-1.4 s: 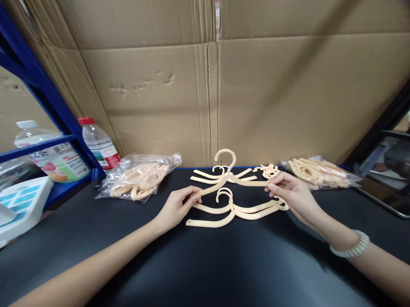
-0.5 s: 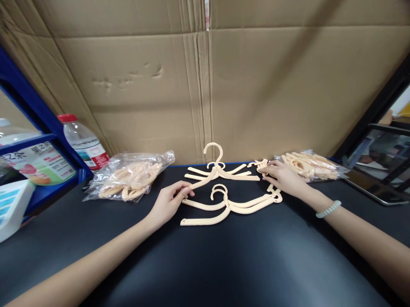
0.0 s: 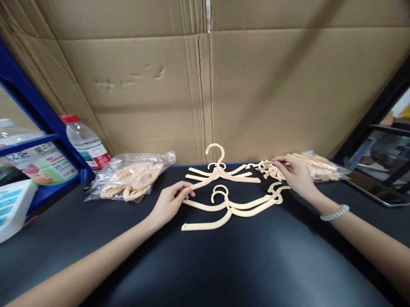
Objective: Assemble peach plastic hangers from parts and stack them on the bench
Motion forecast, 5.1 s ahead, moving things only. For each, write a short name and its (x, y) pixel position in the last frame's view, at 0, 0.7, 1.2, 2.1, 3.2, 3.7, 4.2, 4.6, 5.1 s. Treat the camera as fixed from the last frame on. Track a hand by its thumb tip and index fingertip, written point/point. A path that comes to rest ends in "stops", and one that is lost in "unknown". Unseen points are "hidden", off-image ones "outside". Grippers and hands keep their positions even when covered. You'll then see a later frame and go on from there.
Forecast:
peach plastic hanger clip: (274, 165) (271, 165) (273, 171) (267, 173) (271, 169) (268, 173) (267, 174) (270, 170) (276, 164)
right hand: (274, 162)/(271, 163) (277, 164)/(267, 164) (268, 177)/(265, 168) (272, 170)/(262, 167) (267, 179)/(269, 183) (263, 180)/(267, 185) (262, 182)/(267, 187) (263, 179)/(269, 185) (264, 177)/(272, 182)

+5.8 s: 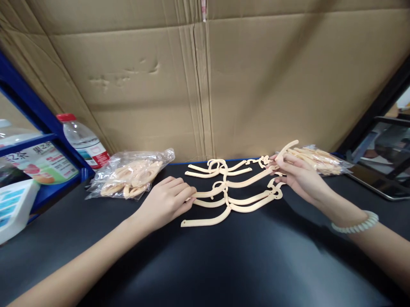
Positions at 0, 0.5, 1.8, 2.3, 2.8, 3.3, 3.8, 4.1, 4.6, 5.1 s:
peach plastic hanger: (225, 184) (232, 214) (223, 203) stops
peach plastic hanger: (229, 207) (229, 207) (223, 198) stops
peach plastic hanger: (227, 200) (227, 200) (223, 194) stops
peach plastic hanger clip: (281, 157) (286, 176) (285, 189) (286, 190) (279, 193) stops
left hand: (194, 198)/(195, 196) (198, 224)/(192, 230) (197, 210)/(202, 213) (195, 211)/(198, 212) (196, 211)/(201, 210) (192, 199)/(198, 203) (191, 200)/(198, 203) (191, 199)/(196, 205) stops
right hand: (276, 159)/(273, 161) (284, 172)/(282, 176) (252, 208)/(244, 198) (253, 203)/(241, 194) (251, 205)/(241, 206) (248, 233)/(247, 239) (245, 234)/(252, 242) (249, 235)/(260, 244) (248, 231)/(250, 241) (246, 233)/(247, 240)

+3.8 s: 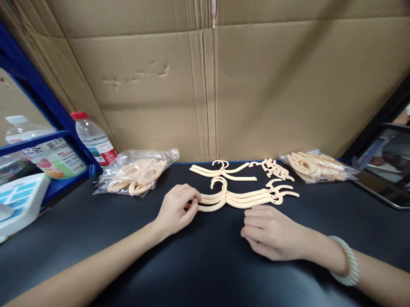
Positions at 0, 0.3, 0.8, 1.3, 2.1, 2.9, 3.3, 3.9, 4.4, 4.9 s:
peach plastic hanger: (222, 173) (222, 173) (222, 173) (222, 173) (221, 173) (230, 161) (219, 170) stops
left hand: (195, 199)/(201, 203) (195, 198)/(199, 204) (195, 200)/(199, 203) (193, 199)/(198, 206) (191, 182)/(195, 176) (190, 185)/(190, 170) (195, 189)/(200, 184) stops
right hand: (247, 235)/(253, 243) (251, 237)/(261, 246) (250, 233)/(252, 242) (248, 234)/(248, 241) (250, 179)/(249, 179) (262, 175)/(267, 177) (254, 183)/(262, 185) (276, 169)/(269, 168) (274, 165)/(268, 167) (274, 165)/(270, 165)

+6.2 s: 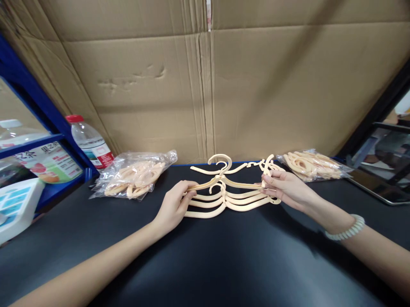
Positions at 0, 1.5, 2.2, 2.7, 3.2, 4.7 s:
peach plastic hanger: (220, 177) (224, 180) (218, 171) (226, 196) (228, 213) (224, 206)
peach plastic hanger clip: (266, 169) (266, 171) (271, 166) (285, 171) (286, 203) (274, 198)
left hand: (193, 191)/(198, 189) (193, 191)/(198, 189) (194, 190)/(197, 184) (194, 208)/(191, 210) (196, 227)/(191, 226) (201, 213)/(198, 215)
right hand: (263, 176)/(269, 182) (257, 181)/(266, 185) (264, 173)/(265, 171) (283, 170)/(281, 173) (279, 189)/(280, 187) (260, 207)/(255, 191)

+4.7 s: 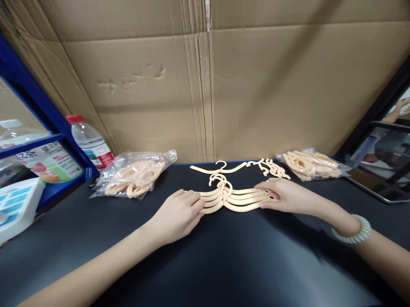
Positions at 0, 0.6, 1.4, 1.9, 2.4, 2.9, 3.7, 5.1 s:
peach plastic hanger: (220, 171) (220, 171) (220, 171) (220, 171) (220, 171) (220, 171) (228, 157) (221, 187)
peach plastic hanger clip: (273, 197) (273, 196) (281, 199) stops
left hand: (201, 211)/(197, 214) (208, 221)/(208, 224) (215, 228)/(215, 231) (215, 228)/(216, 232) (215, 228)/(215, 233) (214, 228)/(218, 232) (201, 206)/(206, 206) (201, 202)/(209, 197)

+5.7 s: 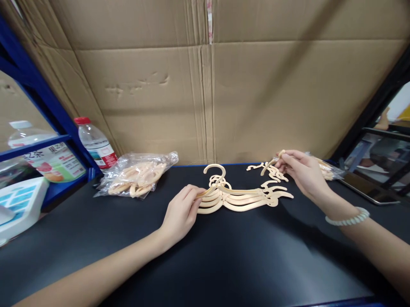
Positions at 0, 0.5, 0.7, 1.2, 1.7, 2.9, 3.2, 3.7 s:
peach plastic hanger: (218, 186) (217, 185) (217, 185) (219, 190) (221, 191) (225, 211) (225, 214) (223, 208)
peach plastic hanger clip: (274, 162) (267, 169) (269, 177) (265, 178) (265, 177) (281, 200) (289, 216) (278, 208)
left hand: (200, 199)/(206, 195) (200, 197)/(206, 193) (200, 197)/(206, 194) (201, 198)/(208, 196) (201, 199)/(209, 196) (199, 218)/(205, 220) (203, 224)/(205, 226) (204, 216)/(204, 219)
right hand: (281, 155)/(278, 158) (262, 182)/(263, 175) (260, 186)/(262, 185) (260, 188)/(265, 192) (255, 193)/(264, 192) (281, 198)/(280, 197) (281, 207)/(278, 202) (276, 205)/(277, 205)

